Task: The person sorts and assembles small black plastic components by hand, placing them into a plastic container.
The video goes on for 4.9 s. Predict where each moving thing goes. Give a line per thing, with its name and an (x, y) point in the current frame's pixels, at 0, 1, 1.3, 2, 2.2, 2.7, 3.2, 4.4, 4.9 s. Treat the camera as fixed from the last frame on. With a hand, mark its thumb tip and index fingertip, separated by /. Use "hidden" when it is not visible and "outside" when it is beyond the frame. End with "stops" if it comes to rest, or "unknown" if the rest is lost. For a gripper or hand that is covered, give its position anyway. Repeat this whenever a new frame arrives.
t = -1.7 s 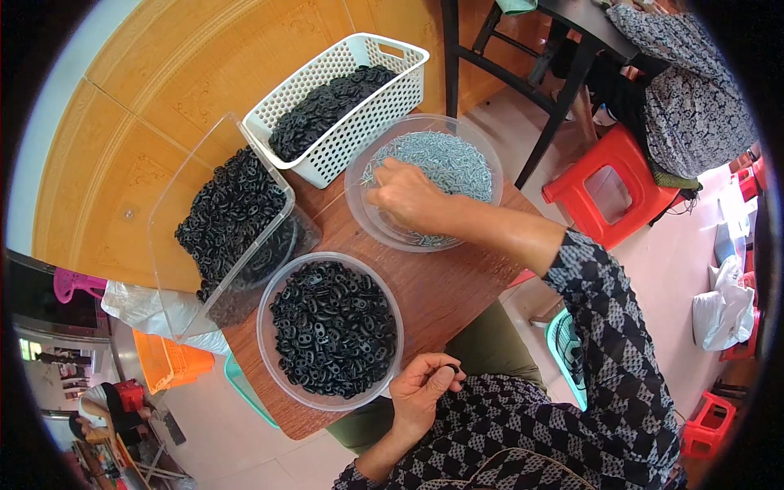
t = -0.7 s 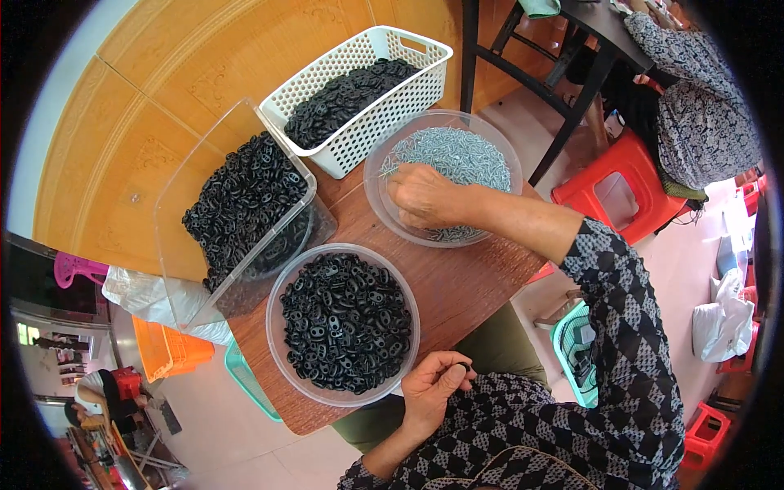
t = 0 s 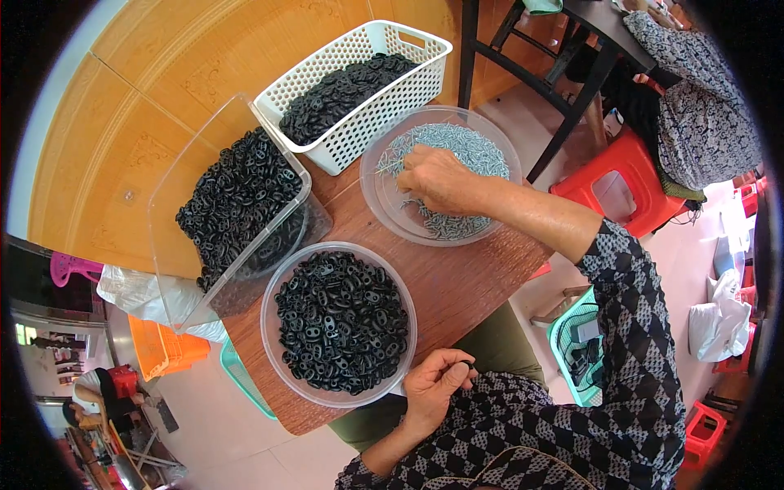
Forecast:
black plastic cord lock plunger: (468, 364) (469, 364) (468, 367) hidden hidden hidden (405, 370) (368, 366) (369, 372)
left hand: (463, 367)/(466, 361) (464, 369)/(468, 362) (463, 370)/(468, 363) (462, 353)/(465, 345) (457, 364)/(466, 352) (456, 381)/(462, 374) (403, 373)/(402, 365) (363, 370)/(365, 364) (365, 376)/(368, 368)
right hand: (417, 197)/(419, 192) (409, 200)/(400, 200) (413, 192)/(404, 195) (452, 292)/(448, 287) (448, 332)/(444, 327) (435, 348)/(436, 340) (431, 358)/(438, 354) (389, 368)/(390, 366) (382, 368)/(386, 369)

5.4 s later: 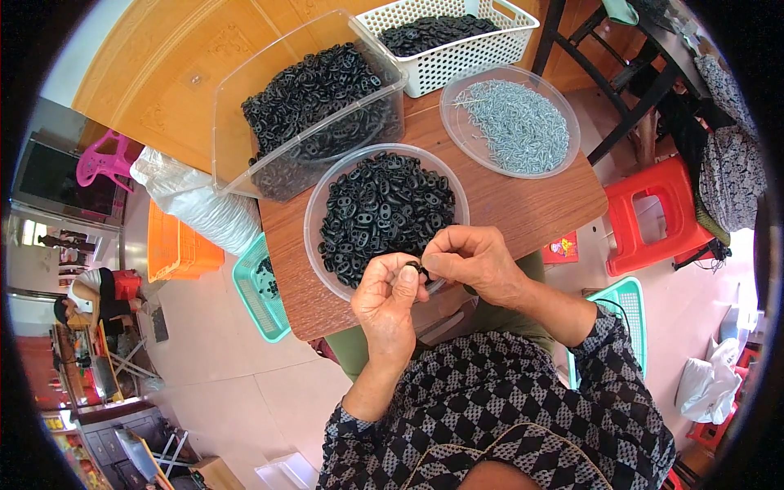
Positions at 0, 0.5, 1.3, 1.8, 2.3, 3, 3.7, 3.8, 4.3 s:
black plastic cord lock plunger: (414, 266) (410, 261) (397, 260) (367, 269) (370, 247) (380, 246) (387, 249) (387, 250) (407, 249)
small metal spring: hidden hidden (404, 260) (376, 266) (378, 247) (388, 246) (395, 248) (396, 249) (413, 243)
black oval cord lock shell: hidden hidden hidden hidden (396, 244) (399, 250) (416, 243) (420, 239) (419, 232)
left hand: (412, 266)/(413, 263) (407, 266)/(409, 265) (391, 261)/(394, 258) (360, 269)/(363, 264) (365, 249)/(369, 245) (374, 252)/(377, 247) (381, 252)/(385, 247) (384, 253)/(385, 247) (401, 251)/(397, 240)
right hand: (429, 263)/(427, 266) (420, 262)/(423, 266) (413, 254)/(413, 245) (410, 230)/(404, 220) (406, 250)/(401, 242) (408, 258)/(399, 242) (420, 253)/(415, 240) (426, 239)/(419, 231) (428, 232)/(417, 225)

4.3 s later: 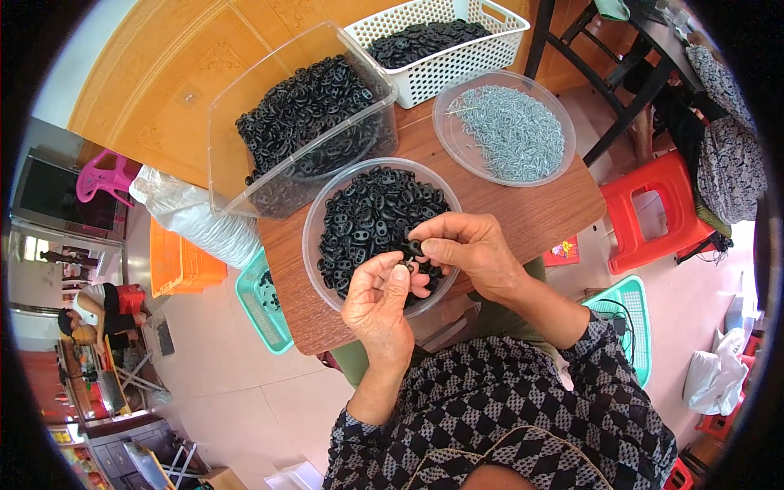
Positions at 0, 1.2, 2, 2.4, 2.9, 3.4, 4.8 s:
black oval cord lock shell: (415, 247) (408, 252) (410, 255) (412, 255) (412, 257) (413, 259) (406, 265)
right hand: (425, 248)/(414, 241) (420, 266)/(413, 246) (420, 270)/(418, 242) (422, 270)/(419, 242) (419, 270)/(417, 243) (418, 275)/(416, 245) (412, 276)/(411, 252)

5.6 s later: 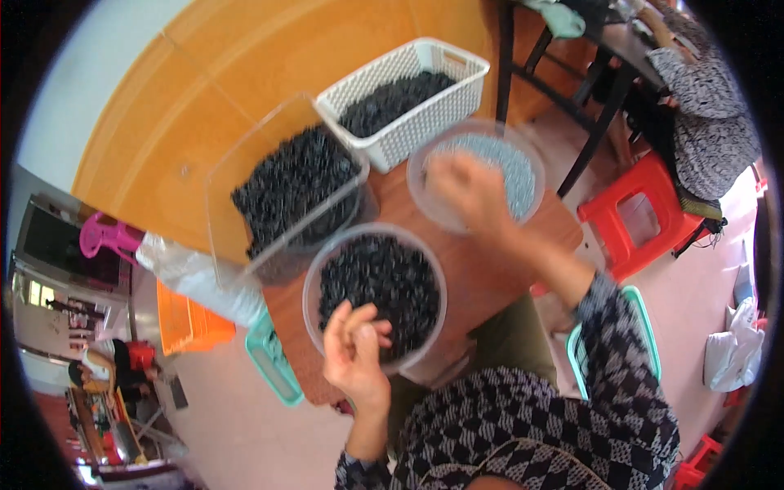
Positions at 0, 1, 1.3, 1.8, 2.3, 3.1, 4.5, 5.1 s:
black plastic cord lock plunger: hidden hidden hidden (382, 320) (382, 317) (373, 319) (393, 310) (401, 319)
left hand: (364, 328)/(344, 307) (356, 327)/(344, 308) (373, 328)/(370, 309) (378, 327)/(366, 312) (380, 321)/(371, 316) (374, 323)/(368, 313) (390, 313)/(390, 307) (399, 322)/(398, 313)
right hand: (433, 178)/(434, 168) (419, 278)/(411, 269) (419, 288)/(410, 282) (398, 318)/(396, 312) (393, 320)/(388, 317) (386, 327)/(382, 317) (421, 278)/(426, 272) (409, 320)/(407, 308)

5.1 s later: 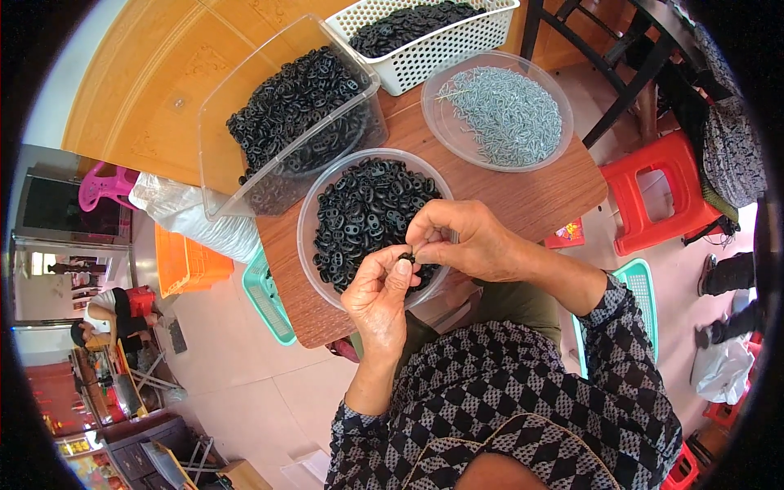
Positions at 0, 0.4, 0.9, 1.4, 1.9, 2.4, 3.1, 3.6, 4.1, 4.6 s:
black plastic cord lock plunger: (407, 257) (408, 262) (395, 260) (378, 259) (367, 258) (332, 262) (334, 273) (341, 270) (359, 259) (357, 255)
small metal spring: (416, 249) (407, 250) (395, 251) (383, 253) (358, 254) (337, 256) (338, 267) (346, 265) (365, 254) (361, 248)
left hand: (404, 261)/(404, 250) (408, 266)/(403, 256) (395, 264)/(391, 255) (376, 261)/(375, 251) (366, 260)/(367, 251) (330, 264)/(328, 255) (331, 277)/(329, 266) (338, 272)/(335, 262) (357, 263)/(356, 251) (355, 257)/(349, 248)
right hand: (416, 259)/(416, 244) (415, 263)/(413, 251) (405, 257)/(406, 248) (394, 255)/(389, 246) (377, 255)/(382, 251) (389, 231)/(385, 221) (402, 262)/(404, 258) (399, 266)/(390, 261) (386, 259)/(383, 248) (384, 275)/(380, 264)

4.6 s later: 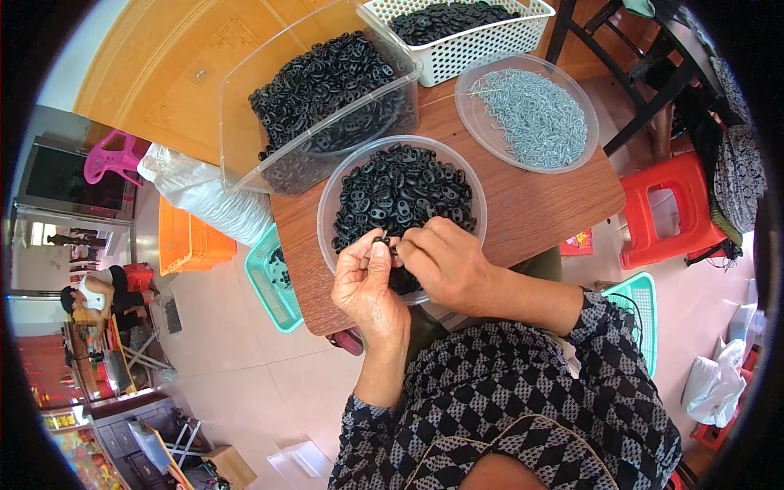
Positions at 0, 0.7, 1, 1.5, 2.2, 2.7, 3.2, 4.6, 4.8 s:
black plastic cord lock plunger: (381, 241) (385, 242) (395, 247) (404, 250) (401, 249) (399, 248) (403, 246) (406, 253) (404, 256)
small metal spring: (386, 234) (388, 236) (399, 241) (407, 244) (403, 243) hidden hidden hidden hidden
left hand: (379, 243)/(373, 233) (383, 247)/(376, 236) (389, 252)/(388, 241) (397, 254)/(392, 245) (394, 254)/(389, 244) (394, 253)/(383, 239) (401, 252)/(389, 229) (407, 257)/(396, 234) (405, 262)/(393, 240)
right hand: (408, 264)/(406, 251) (410, 259)/(405, 249) (423, 231)/(419, 223) (414, 228)/(411, 225) (411, 228)/(411, 226) (410, 235)/(407, 231) (412, 238)/(407, 233) (417, 265)/(415, 237) (415, 267)/(415, 241)

